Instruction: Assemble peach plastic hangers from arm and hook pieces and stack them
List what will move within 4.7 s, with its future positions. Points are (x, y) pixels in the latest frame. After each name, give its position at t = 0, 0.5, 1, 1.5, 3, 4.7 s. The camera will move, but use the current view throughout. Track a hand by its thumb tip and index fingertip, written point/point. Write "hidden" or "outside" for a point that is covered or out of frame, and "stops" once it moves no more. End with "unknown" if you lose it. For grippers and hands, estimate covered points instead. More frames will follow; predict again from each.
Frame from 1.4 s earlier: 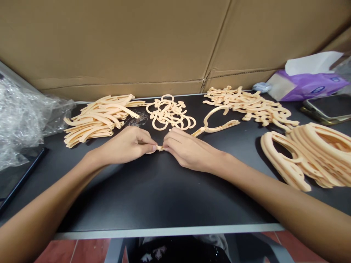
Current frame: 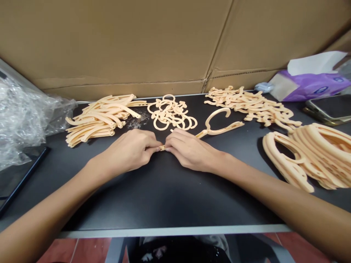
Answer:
peach folding plastic hanger: (206, 131) (208, 132) (215, 130) (219, 130) (213, 134) (200, 123)
left hand: (159, 147)/(161, 154) (161, 147)/(162, 153) (165, 146)/(161, 151) (161, 141)/(162, 138) (163, 140)/(163, 142) (155, 132)/(154, 132)
right hand: (167, 148)/(168, 153) (169, 146)/(169, 152) (175, 142)/(171, 149) (177, 137)/(171, 142) (173, 138)/(174, 139) unknown

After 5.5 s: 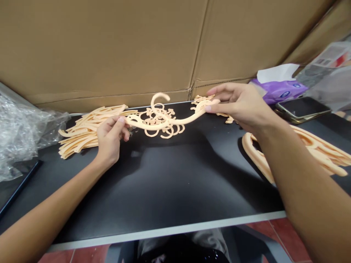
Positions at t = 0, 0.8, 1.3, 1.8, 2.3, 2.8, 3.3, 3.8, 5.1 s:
peach folding plastic hanger: (166, 122) (163, 148) (158, 161) (158, 162) (161, 158) (160, 159) (163, 166) (162, 171) (161, 172)
left hand: (127, 117)/(126, 123) (141, 128)/(143, 131) (152, 134)/(153, 137) (155, 134)/(155, 138) (159, 153)/(159, 132) (159, 153)/(158, 133) (163, 158)/(160, 138) (164, 161)/(163, 150) (164, 160)/(159, 149)
right hand: (203, 111)/(206, 98) (175, 132)/(179, 119) (165, 146)/(168, 134) (164, 148)/(166, 134) (165, 145)/(169, 131) (165, 146)/(168, 132) (170, 151)/(171, 146) (173, 158)/(163, 152) (175, 182)/(168, 156)

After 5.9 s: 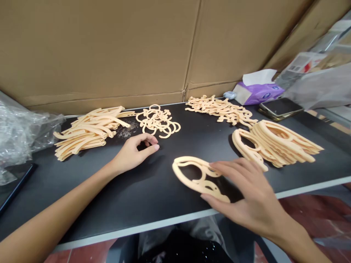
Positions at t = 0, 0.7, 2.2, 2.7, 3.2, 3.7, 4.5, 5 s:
peach folding plastic hanger: (200, 178) (257, 146) (251, 144) stops
peach curved hanger arm: hidden hidden hidden (116, 125) (124, 124) (161, 147) (166, 154) (158, 161)
peach hanger hook: (165, 133) (165, 133) (165, 133) (166, 134) (168, 129) (175, 123) (166, 138) (147, 130)
left hand: (159, 146)/(157, 146) (160, 148)/(157, 147) (135, 135)/(139, 129) (125, 129)/(130, 127) (131, 124)/(126, 121) (155, 148)/(146, 145) (160, 151)/(159, 152) (155, 141)/(151, 141)
right hand: (208, 187)/(213, 167) (258, 154)/(279, 149) (172, 135)/(171, 133) (170, 137)/(170, 140) (172, 131)/(169, 133) (187, 116)/(185, 121) (172, 130)/(171, 134) (158, 159)/(165, 160)

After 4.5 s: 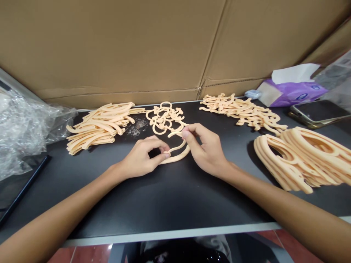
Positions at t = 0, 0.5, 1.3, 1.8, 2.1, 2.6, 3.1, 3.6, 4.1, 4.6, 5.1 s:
peach curved hanger arm: (177, 158) (167, 164) (187, 148) (189, 144) stops
peach hanger hook: (178, 142) (158, 130) (157, 138) (161, 136) (159, 145) (162, 141) (162, 135) (163, 132) (161, 127) (164, 132) (157, 149)
left hand: (169, 154)/(169, 155) (165, 143)/(161, 142) (168, 148)/(165, 146) (167, 148)/(167, 148) (167, 151)/(168, 150) (168, 155)/(171, 156) (166, 153)/(166, 156) (168, 147)/(168, 147) (163, 140)/(163, 141) (167, 146)/(164, 148) (169, 150)/(169, 151)
right hand: (186, 132)/(183, 137) (168, 162)/(175, 163) (188, 149)/(181, 151) (188, 146)/(185, 149) (185, 148)/(186, 153) (184, 148)/(185, 153) (184, 148)/(185, 153) (185, 148)/(186, 153) stops

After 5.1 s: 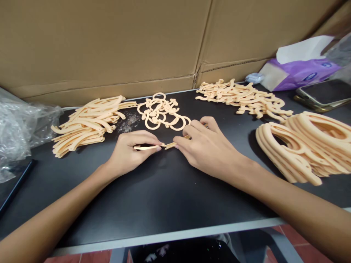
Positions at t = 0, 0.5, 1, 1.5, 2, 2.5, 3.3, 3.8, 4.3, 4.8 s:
peach curved hanger arm: (186, 137) (187, 136) (186, 139) (183, 143) (182, 143) (182, 146) (176, 162) (179, 153) (187, 135) (187, 135)
peach hanger hook: (148, 147) (151, 149) (152, 147) (150, 148) (150, 143) (147, 139) (157, 135) (154, 138) (150, 142) (151, 148)
left hand: (162, 147)/(162, 148) (165, 153)/(168, 154) (166, 157)/(166, 158) (165, 160)/(164, 163) (163, 156)/(161, 158) (162, 152)/(159, 152) (163, 152)/(162, 151) (164, 150)/(163, 150) (163, 148)/(163, 148) (162, 149)/(165, 151)
right hand: (182, 142)/(183, 147) (184, 141)/(184, 146) (184, 143)/(183, 149) (181, 146)/(182, 153) (180, 147)/(179, 153) (171, 153)/(172, 150) (167, 156)/(168, 161) (168, 155)/(168, 152) (178, 137)/(175, 133) (185, 140)/(183, 144)

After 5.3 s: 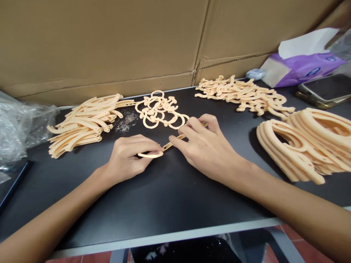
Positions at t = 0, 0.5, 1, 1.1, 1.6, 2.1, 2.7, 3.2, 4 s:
peach curved hanger arm: (185, 134) (187, 133) (187, 136) (187, 135) (187, 138) (180, 138) (175, 143) (162, 128) (124, 139)
peach hanger hook: (151, 155) (151, 150) (153, 149) (153, 148) (152, 139) (142, 123) (141, 113) (122, 101) (147, 119)
left hand: (159, 152)/(162, 153) (163, 154)/(164, 155) (163, 153)/(164, 155) (164, 152)/(163, 154) (164, 150)/(159, 151) (159, 142)/(157, 140) (154, 139)/(168, 138) (135, 132)/(149, 135) (154, 140)/(146, 145)
right hand: (183, 141)/(178, 143) (180, 139)/(179, 143) (179, 141)/(180, 146) (179, 141)/(181, 148) (175, 143)/(181, 150) (168, 140)/(167, 143) (165, 142)/(161, 147) (176, 127)/(172, 125) (176, 132)/(176, 129)

